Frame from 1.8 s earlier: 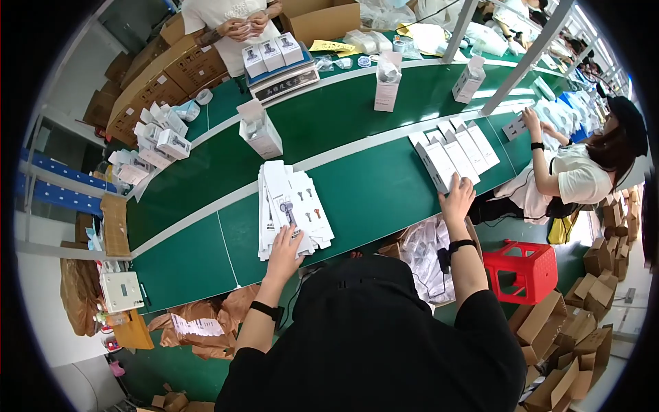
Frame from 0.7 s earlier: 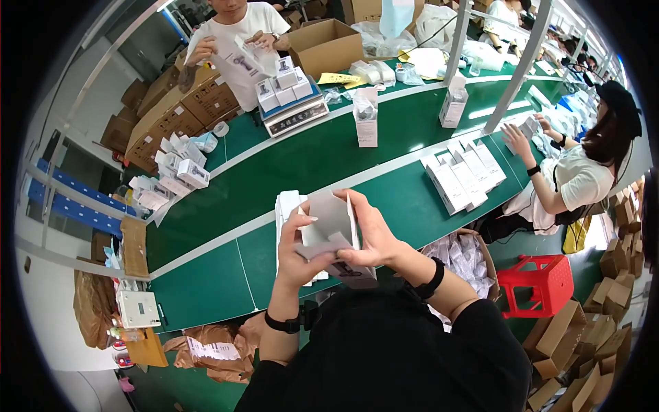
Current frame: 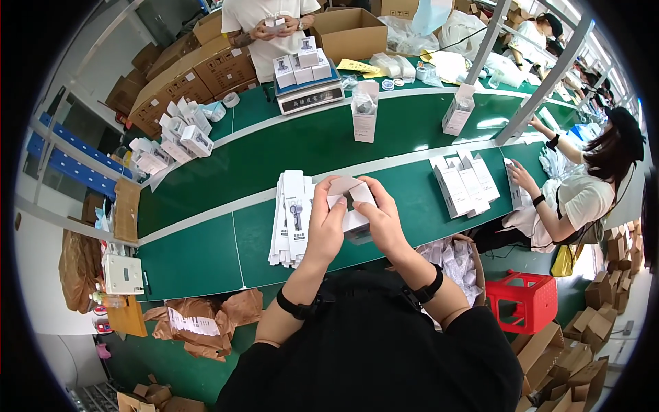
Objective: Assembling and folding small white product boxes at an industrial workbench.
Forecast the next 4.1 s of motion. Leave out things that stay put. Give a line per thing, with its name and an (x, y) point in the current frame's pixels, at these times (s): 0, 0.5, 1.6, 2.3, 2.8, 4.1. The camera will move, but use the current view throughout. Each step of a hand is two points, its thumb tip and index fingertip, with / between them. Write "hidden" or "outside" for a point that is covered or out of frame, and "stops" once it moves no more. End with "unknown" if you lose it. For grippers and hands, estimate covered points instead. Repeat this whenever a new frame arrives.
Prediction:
small white product box: (350, 205) (361, 218) (456, 183) stops
small white product box: (297, 214) (297, 214) (297, 214) (342, 226) (366, 214) (365, 167)
left hand: (343, 201)/(344, 180) (353, 219)/(352, 207) (307, 252)/(311, 236) (340, 248)/(329, 191) (359, 210)/(359, 188) (311, 262)/(305, 231)
right hand: (360, 201)/(354, 183) (362, 212)/(355, 193) (394, 223)/(400, 206) (351, 247)/(353, 191) (372, 213)/(369, 183) (379, 203)/(402, 185)

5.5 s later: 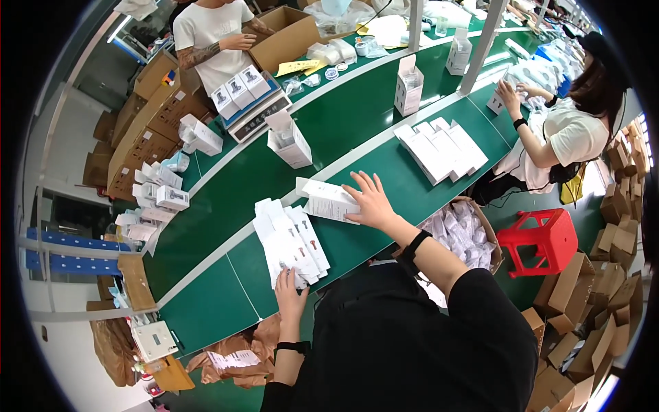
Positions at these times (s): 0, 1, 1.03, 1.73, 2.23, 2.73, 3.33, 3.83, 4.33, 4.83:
small white product box: (332, 201) (412, 155) (421, 154) (435, 157) stops
small white product box: (292, 245) (266, 228) (270, 229) (294, 242) (267, 276) (291, 251) (303, 254) (384, 185) stops
small white product box: hidden hidden hidden hidden hidden (279, 251) (279, 251) (279, 251) (290, 252) (284, 238)
left hand: (307, 292)/(292, 270) (254, 256)/(253, 247) (256, 256)/(256, 247) (273, 260)/(282, 253) (264, 289)/(250, 253) (287, 250)/(284, 230) (324, 265)/(306, 232) (308, 298)/(300, 277) (330, 287)/(330, 269) (301, 254)/(291, 241)
right hand: (348, 218)/(344, 192) (418, 173)/(421, 155) (426, 174)/(431, 156) (296, 282)/(264, 236) (264, 285)/(263, 239) (293, 246)/(286, 226) (314, 258)/(316, 223) (391, 209)/(397, 192) (361, 256)/(375, 248) (319, 262)/(320, 201)

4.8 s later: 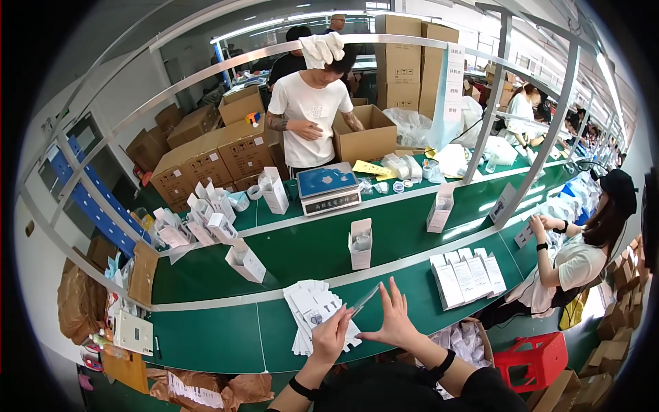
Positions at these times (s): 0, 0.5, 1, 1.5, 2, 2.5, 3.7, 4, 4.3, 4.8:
small white product box: (361, 302) (375, 296) (362, 313) (363, 304) (379, 305) (370, 295) (438, 282) stops
small white product box: hidden hidden hidden (320, 314) (320, 314) (320, 314) (360, 321) (360, 301) (366, 298) (361, 307)
left hand: (351, 322)/(348, 309) (346, 319)/(348, 303) (343, 314)/(334, 288) (360, 299)/(357, 282) (368, 311)/(369, 301) (361, 336)/(356, 306) (351, 346)/(351, 333) (342, 323)/(343, 313) (337, 320)/(341, 312) (341, 314)/(332, 284)
right hand: (360, 334)/(382, 286) (354, 325)/(367, 279) (356, 329)/(365, 282) (371, 297)/(366, 280) (379, 310)/(376, 287) (381, 325)/(391, 299) (364, 352)/(375, 320) (352, 331)/(374, 273) (362, 328)/(362, 278) (366, 337)/(369, 284)

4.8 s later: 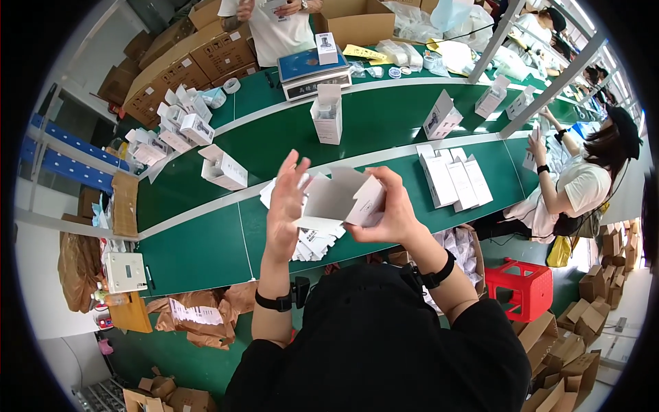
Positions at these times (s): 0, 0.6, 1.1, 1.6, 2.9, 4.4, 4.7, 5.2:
small white product box: (341, 200) (349, 205) (364, 200) (365, 211) (364, 221) (485, 177) stops
small white product box: (290, 207) (290, 207) (290, 207) (290, 207) (290, 207) (344, 223) (336, 216) (365, 208)
left hand: (317, 209)/(307, 172) (350, 206)/(345, 172) (352, 208)/(353, 200) (364, 236)/(349, 187) (368, 248)/(352, 196) (323, 223)/(311, 205) (335, 259)/(328, 194) (355, 203)/(358, 178)
right hand: (349, 237)/(353, 171) (363, 205)/(359, 168) (370, 204)/(363, 176) (377, 208)/(373, 183) (371, 227)/(374, 205) (347, 246)/(344, 198) (356, 236)/(354, 179) (374, 199)/(367, 174)

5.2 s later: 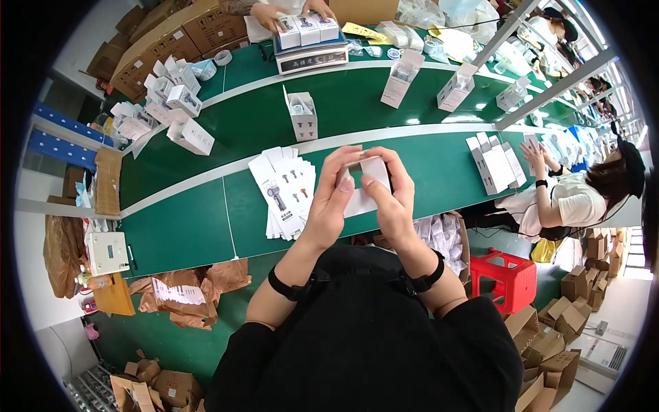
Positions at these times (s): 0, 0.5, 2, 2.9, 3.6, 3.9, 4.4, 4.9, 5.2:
small white product box: (362, 185) (361, 191) (356, 185) (470, 165) stops
small white product box: (285, 191) (285, 191) (285, 191) (305, 198) (300, 211) (272, 200) (313, 219) (360, 201) (421, 171)
left hand: (349, 180)/(354, 154) (349, 192)/(352, 182) (362, 213)/(349, 156) (315, 238)/(312, 214) (304, 211)/(292, 183) (304, 225)/(293, 177) (326, 207)/(334, 187) (363, 216)/(359, 182) (323, 228)/(315, 189)
right hand: (370, 177)/(364, 150) (367, 187)/(359, 164) (360, 178)/(360, 154) (453, 196)/(466, 190) (313, 234)/(314, 177) (311, 212)/(320, 164) (348, 208)/(344, 178) (368, 200)/(371, 172) (416, 196)/(433, 173)

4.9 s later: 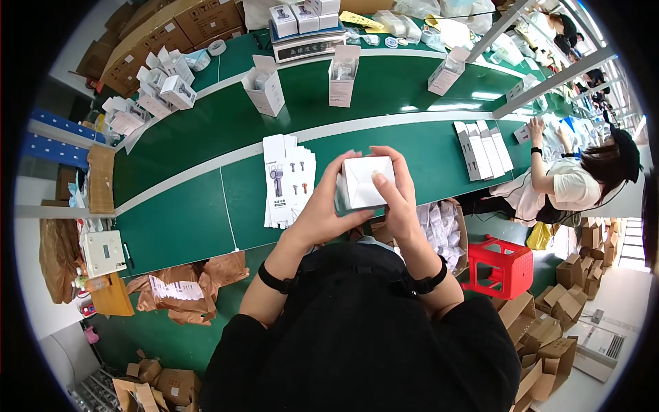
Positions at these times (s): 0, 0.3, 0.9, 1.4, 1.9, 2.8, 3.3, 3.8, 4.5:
small white product box: (366, 183) (414, 156) (471, 156) stops
small white product box: (288, 180) (288, 180) (325, 178) (337, 177) (364, 171) (365, 175) (370, 188) (456, 163) (474, 161)
small white product box: hidden hidden (296, 183) (296, 183) (296, 183) (296, 183) (296, 183) (296, 183) (347, 170)
left hand: (363, 201)/(358, 168) (320, 217)/(311, 178) (312, 217)/(313, 198) (324, 209)/(301, 143) (357, 166)/(354, 140) (362, 197)/(347, 148) (364, 209)/(356, 158) (292, 243)/(292, 215) (329, 193)/(316, 180)
right hand: (368, 185)/(370, 157) (412, 181)/(429, 158) (347, 212)/(350, 164) (342, 219)/(345, 146) (379, 163)/(371, 133) (375, 177)/(369, 141) (372, 191)/(377, 160) (452, 184)/(469, 174) (340, 203)/(349, 147)

